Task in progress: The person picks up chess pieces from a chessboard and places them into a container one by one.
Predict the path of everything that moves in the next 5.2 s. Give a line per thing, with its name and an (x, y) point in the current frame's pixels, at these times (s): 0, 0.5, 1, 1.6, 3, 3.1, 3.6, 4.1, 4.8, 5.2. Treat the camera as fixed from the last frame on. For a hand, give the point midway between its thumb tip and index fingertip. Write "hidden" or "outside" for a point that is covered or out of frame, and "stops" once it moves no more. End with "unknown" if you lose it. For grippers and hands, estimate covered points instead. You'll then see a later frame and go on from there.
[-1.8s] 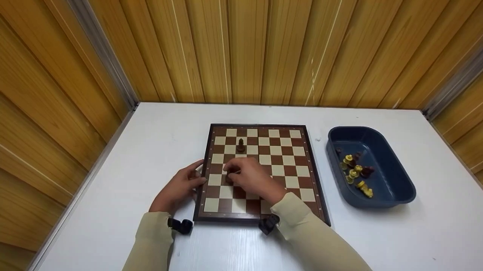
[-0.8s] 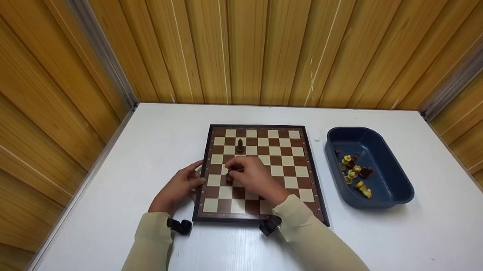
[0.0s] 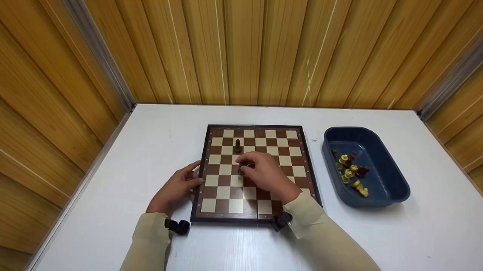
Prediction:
dark brown chess piece: (241, 169) (251, 169) (260, 168) (269, 166) (295, 153) (298, 151) (315, 147) (332, 147) (352, 147) (359, 149)
right hand: (243, 167) (252, 166) (261, 166) (269, 164) (300, 149) (302, 148) (320, 143) (338, 140) (358, 141) (365, 143)

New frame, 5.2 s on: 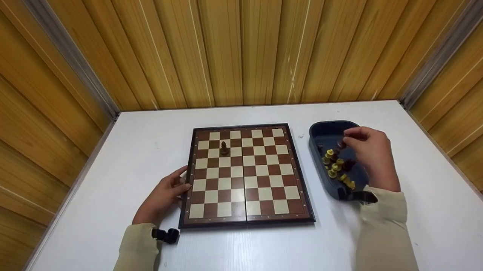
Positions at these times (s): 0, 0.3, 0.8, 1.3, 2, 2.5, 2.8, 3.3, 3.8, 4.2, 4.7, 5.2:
dark brown chess piece: (343, 143) (347, 145) (349, 147) (348, 150) stops
right hand: (349, 137) (353, 139) (355, 142) (353, 146) (353, 149) (354, 147) (351, 143) (322, 142) (302, 140) (282, 135) (258, 137) (241, 141)

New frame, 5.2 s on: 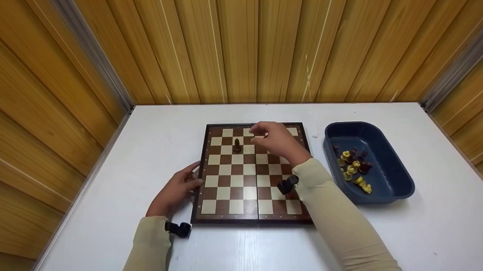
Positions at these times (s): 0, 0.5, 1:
right hand: (255, 139) (244, 140) (239, 142)

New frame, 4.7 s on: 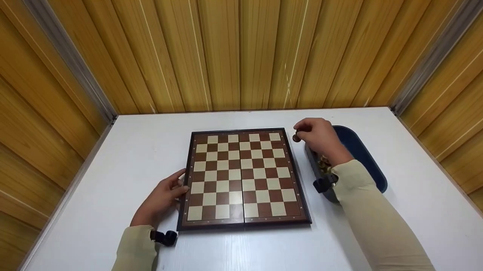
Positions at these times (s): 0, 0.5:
dark brown chess bishop: (297, 136) (310, 134)
right hand: (300, 134) (315, 131)

